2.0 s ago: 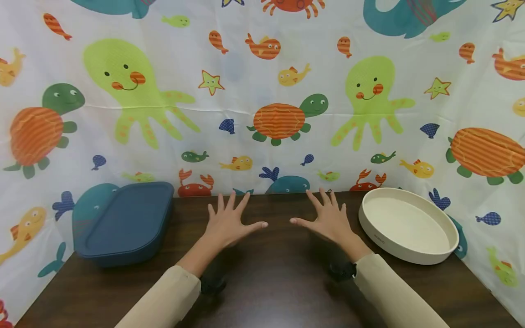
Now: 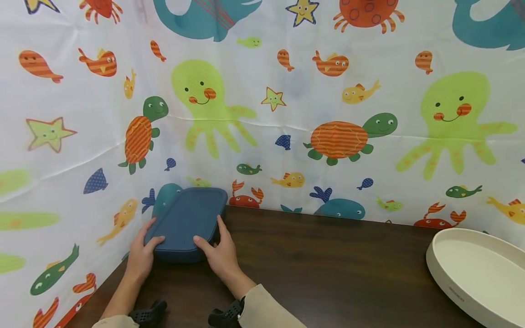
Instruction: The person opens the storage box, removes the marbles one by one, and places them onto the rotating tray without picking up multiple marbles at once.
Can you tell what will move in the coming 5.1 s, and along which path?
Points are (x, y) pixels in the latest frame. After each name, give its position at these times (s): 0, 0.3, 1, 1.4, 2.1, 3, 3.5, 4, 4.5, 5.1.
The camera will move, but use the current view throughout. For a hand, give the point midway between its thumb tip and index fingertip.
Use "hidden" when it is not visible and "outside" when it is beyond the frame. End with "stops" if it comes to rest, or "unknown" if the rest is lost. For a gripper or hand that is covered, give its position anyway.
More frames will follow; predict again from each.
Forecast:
blue storage box: (186, 231) (191, 231) (219, 233) (235, 237) (285, 236) (323, 240) stops
blue box lid: (186, 218) (191, 217) (219, 221) (235, 223) (284, 225) (321, 229) (323, 229) (323, 228) (324, 226) (316, 211)
left hand: (144, 222) (151, 217) (178, 223) (198, 228) (246, 229) (287, 231) (312, 245) (312, 248) (313, 242) (298, 225)
right hand: (194, 222) (198, 219) (227, 227) (247, 230) (294, 232) (330, 240) (326, 244) (324, 245) (324, 244) (330, 237)

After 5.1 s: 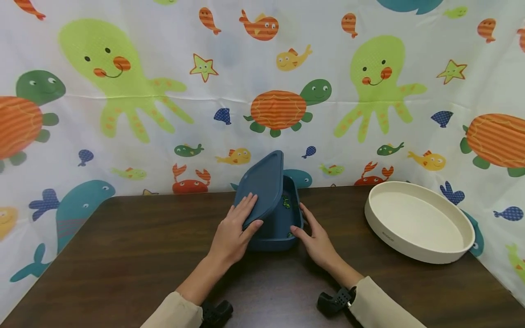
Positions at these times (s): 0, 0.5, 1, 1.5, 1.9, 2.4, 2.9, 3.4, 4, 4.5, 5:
blue box lid: (260, 189) (241, 179) (227, 195) (229, 195) (220, 200) (215, 206) (212, 214) (213, 216) (213, 218) (208, 218) (208, 218)
left hand: (245, 205) (217, 201) (197, 222) (206, 206) (191, 192) (179, 206) (176, 223) (177, 229) (191, 221) (224, 208) (225, 209)

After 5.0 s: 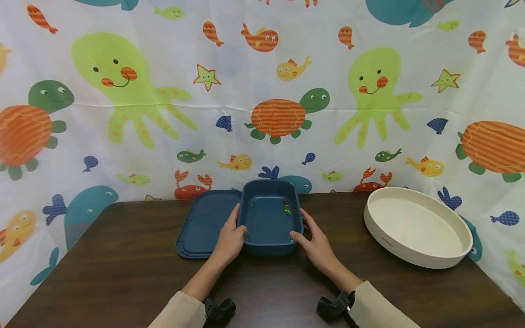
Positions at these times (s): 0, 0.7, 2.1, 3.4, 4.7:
blue storage box: (270, 218) (264, 215) (258, 215) (258, 215) (278, 226)
round cream rotating tray: (418, 227) (418, 227) (416, 225) (404, 216) (402, 212)
left hand: (226, 213) (219, 207) (213, 206) (214, 209) (231, 218)
right hand: (279, 218) (281, 215) (426, 236) (431, 226) (429, 220)

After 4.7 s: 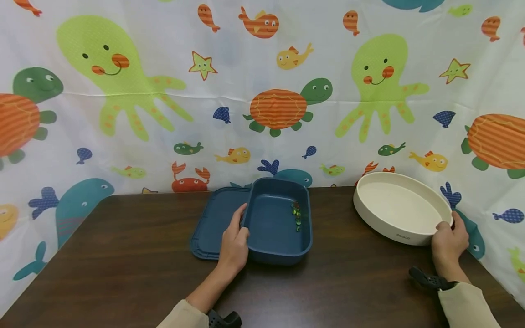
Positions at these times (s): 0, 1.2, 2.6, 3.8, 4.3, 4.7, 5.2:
round cream rotating tray: (404, 208) (391, 209) (366, 214) (357, 217) stops
left hand: (229, 214) (237, 208) (237, 207) (237, 201) (274, 195) (282, 198) (280, 207)
right hand: (432, 217) (418, 216) (391, 215) (385, 214) stops

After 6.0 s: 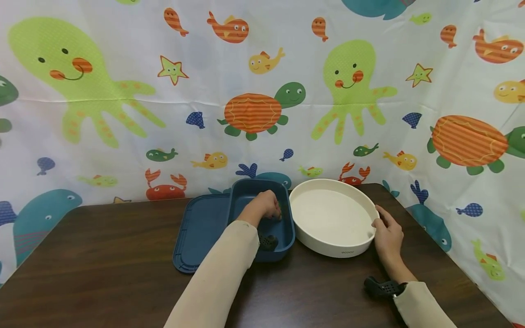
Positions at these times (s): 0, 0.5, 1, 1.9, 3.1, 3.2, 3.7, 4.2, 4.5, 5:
left hand: (263, 216) (266, 209) (290, 197) (306, 212) (283, 188) (278, 188) (265, 196) (260, 206) (262, 210) (261, 206)

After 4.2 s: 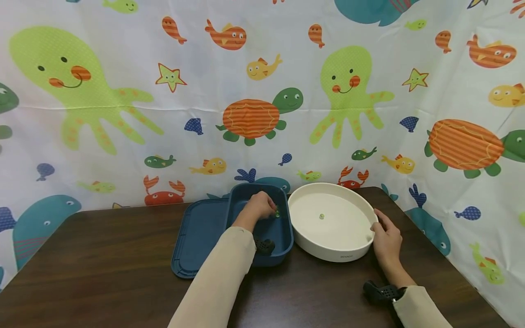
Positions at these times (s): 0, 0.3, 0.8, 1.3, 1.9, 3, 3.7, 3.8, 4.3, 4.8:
left hand: (259, 211) (261, 215) (260, 211) (273, 197) (297, 208) (302, 214) (280, 195) (277, 195) (264, 204) (262, 212)

